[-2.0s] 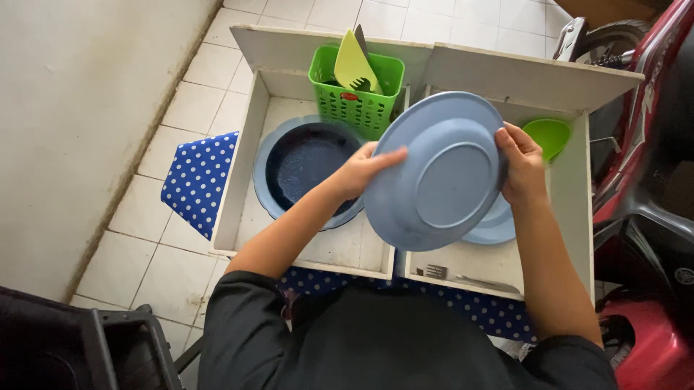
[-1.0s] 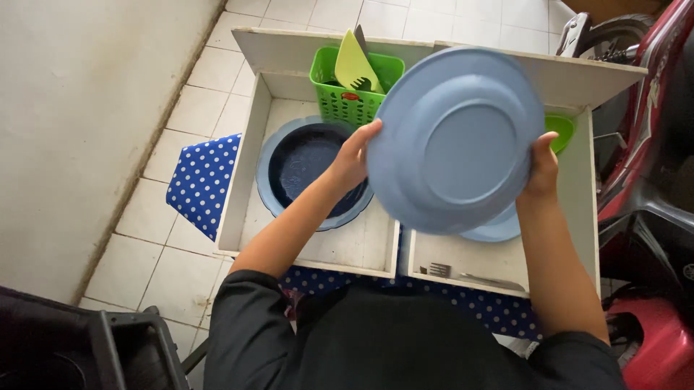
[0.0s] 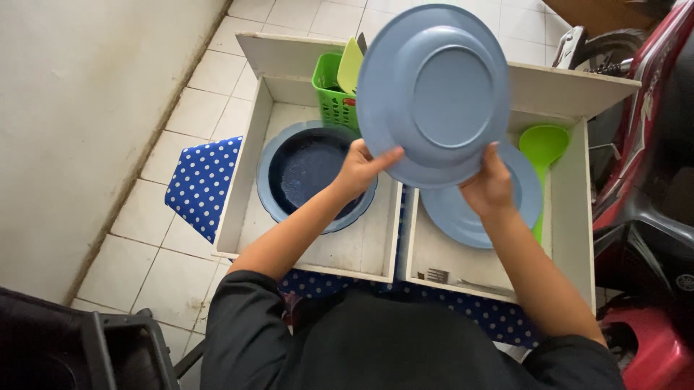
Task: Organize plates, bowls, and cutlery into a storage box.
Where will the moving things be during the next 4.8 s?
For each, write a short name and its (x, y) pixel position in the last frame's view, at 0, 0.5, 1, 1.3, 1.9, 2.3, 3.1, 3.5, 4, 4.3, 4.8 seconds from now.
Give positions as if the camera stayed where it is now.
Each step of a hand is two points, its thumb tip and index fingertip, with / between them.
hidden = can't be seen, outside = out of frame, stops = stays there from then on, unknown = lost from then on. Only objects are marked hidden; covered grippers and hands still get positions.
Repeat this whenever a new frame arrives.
light blue plastic plate: (434, 96) (448, 152) (440, 162) (431, 130) (427, 132) (426, 134) (416, 114) (432, 141) (437, 156) (436, 175) (435, 187)
left hand: (408, 149)/(402, 157) (377, 121)/(381, 136) (385, 121)/(382, 147) (360, 103)/(367, 133) (365, 107)/(368, 141) (366, 110)/(368, 140) (347, 108)/(361, 140) (375, 124)/(378, 155) (387, 130)/(391, 158) (400, 138)/(399, 165) (410, 148)/(411, 174)
right hand: (500, 141)/(467, 137) (567, 135)/(518, 122) (550, 125)/(516, 146) (501, 128)/(485, 140) (498, 134)/(476, 133) (493, 135)/(475, 133) (438, 164)/(470, 123) (414, 190)/(417, 159) (466, 145)/(477, 111) (486, 145)/(478, 114) (457, 166)/(442, 133)

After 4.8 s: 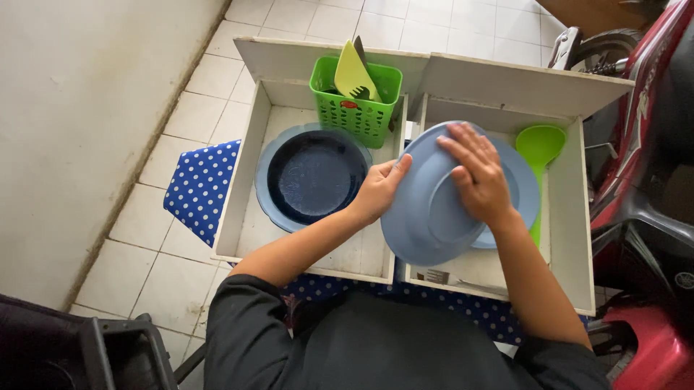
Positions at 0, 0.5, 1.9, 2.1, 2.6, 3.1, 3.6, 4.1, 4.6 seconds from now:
light blue plastic plate: (434, 193) (414, 125) (403, 115) (393, 107) (412, 134) (430, 156) (413, 131) (400, 115) (421, 134)
left hand: (409, 155)/(410, 179) (347, 126)/(369, 144) (315, 111)/(342, 141) (299, 105)/(337, 130) (342, 121)/(364, 153) (366, 132)/(379, 169) (332, 120)/(355, 153) (312, 105)/(343, 138) (338, 122)/(359, 155)
right hand: (455, 172)/(440, 139) (480, 151)/(478, 129) (445, 175)/(466, 129) (424, 191)/(450, 141) (417, 205)/(406, 176) (489, 146)/(482, 116) (458, 159)/(473, 119) (425, 176)/(460, 129) (430, 200)/(443, 149)

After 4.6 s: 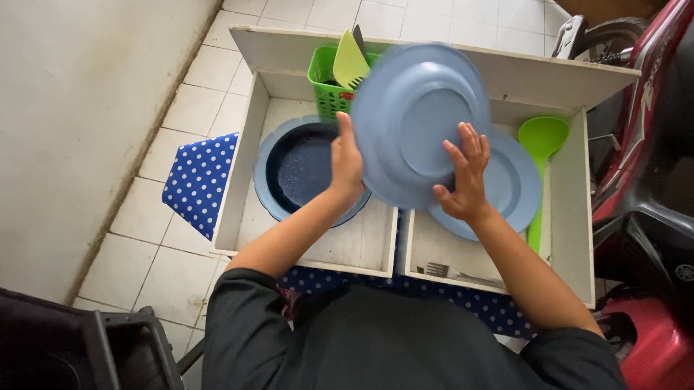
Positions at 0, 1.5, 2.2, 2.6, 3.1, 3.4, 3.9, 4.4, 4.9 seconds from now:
light blue plastic plate: (421, 126) (475, 150) (441, 175) (440, 158) (440, 180) (423, 171) (394, 195) (330, 179) (314, 177)
left hand: (337, 114)/(358, 147) (368, 121)/(408, 151) (400, 189)/(415, 166) (395, 172)/(391, 174) (392, 145)/(395, 156) (388, 143)/(393, 148) (337, 149)/(335, 136) (369, 199)/(364, 154) (369, 182)/(363, 149)
right hand: (430, 192)/(443, 140) (535, 206)/(549, 201) (435, 158)/(443, 121) (442, 160)/(459, 117) (397, 221)/(387, 176) (442, 160)/(456, 118) (462, 156)/(453, 140) (436, 161)/(432, 138) (418, 203)/(436, 167)

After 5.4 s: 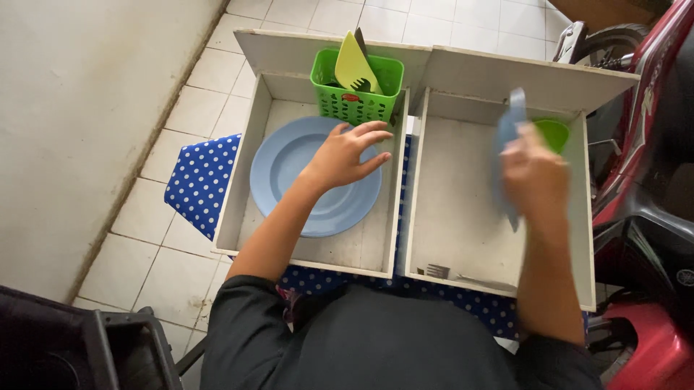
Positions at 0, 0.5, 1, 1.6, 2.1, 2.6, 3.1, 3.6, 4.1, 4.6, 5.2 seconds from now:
light blue plastic plate: (510, 160) (493, 121) (467, 173) (470, 114) (439, 163) (450, 95) (436, 133) (437, 123) (441, 147) (493, 160) (484, 169)
left hand: (386, 156)/(387, 135) (406, 198)/(415, 144) (418, 211)/(418, 208) (420, 195)/(411, 201) (403, 146)/(395, 167) (386, 154)/(389, 160) (381, 129)/(375, 158) (380, 152)/(379, 174) (375, 134)/(378, 173) (387, 139)/(373, 121) (294, 149)/(280, 127)
right hand: (521, 142)/(522, 125) (605, 96)/(597, 76) (398, 194)/(391, 148) (525, 116)/(504, 110) (508, 114)/(505, 139) (522, 120)/(511, 108) (507, 124)/(518, 91) (395, 202)/(379, 189) (484, 133)/(507, 90) (559, 183)/(558, 173) (479, 217)/(458, 186)

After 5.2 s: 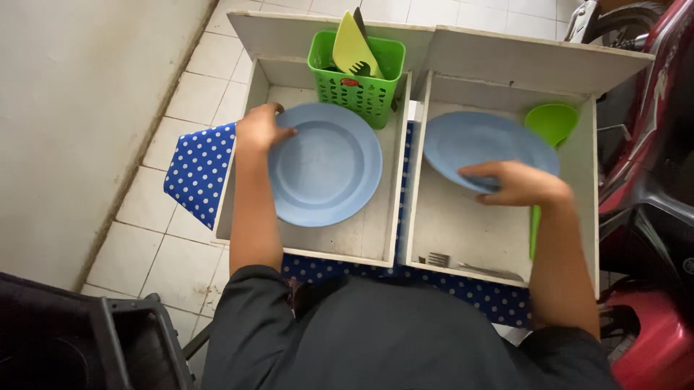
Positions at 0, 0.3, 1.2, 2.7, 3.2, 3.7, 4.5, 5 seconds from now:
light blue plastic plate: (318, 165) (315, 164) (349, 139) (418, 169) (419, 169) (421, 168) (453, 176) (452, 151)
left hand: (293, 134)/(279, 112) (289, 133)/(280, 112) (296, 92)/(284, 72) (375, 136)/(362, 123) (379, 135)/(363, 123) (382, 139)/(372, 127) (407, 167)/(416, 139) (399, 157)/(409, 123)
right hand: (484, 204)/(462, 172) (471, 214)/(448, 174) (446, 195)/(447, 175) (465, 139)/(468, 126) (465, 139)/(469, 128) (465, 139)/(470, 128) (400, 181)/(409, 136) (472, 126)/(510, 85)

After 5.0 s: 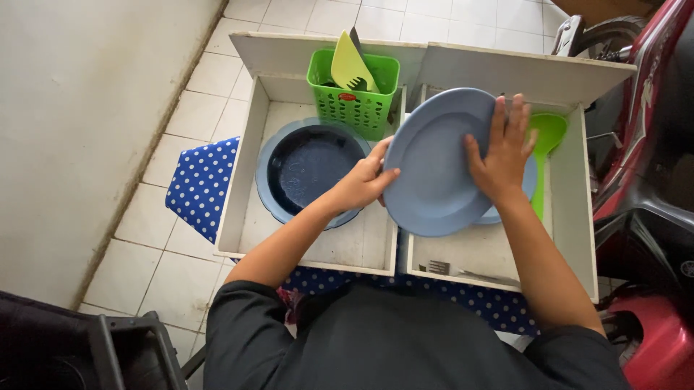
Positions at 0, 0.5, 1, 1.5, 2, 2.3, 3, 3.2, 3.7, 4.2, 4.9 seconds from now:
light blue plastic plate: (445, 163) (445, 193) (455, 178) (447, 137) (451, 186) (454, 164) (456, 165) (442, 134) (437, 171) (440, 156) (425, 152)
left hand: (395, 170)/(403, 137) (403, 195)/(413, 153) (404, 199)/(415, 148) (399, 181)/(392, 117) (418, 218)/(431, 190) (418, 212)/(424, 180) (422, 224)/(433, 160) (414, 203)/(419, 172) (398, 183)/(395, 177) (410, 173)/(407, 171) (346, 137)/(356, 143)
right hand: (464, 138)/(498, 99) (460, 150)/(479, 115) (408, 188)/(419, 147) (476, 133)/(517, 96) (448, 152)/(484, 106) (409, 196)/(406, 164) (433, 172)/(450, 128) (405, 209)/(400, 162) (465, 149)/(464, 126) (412, 210)/(401, 175) (504, 186)/(475, 176)

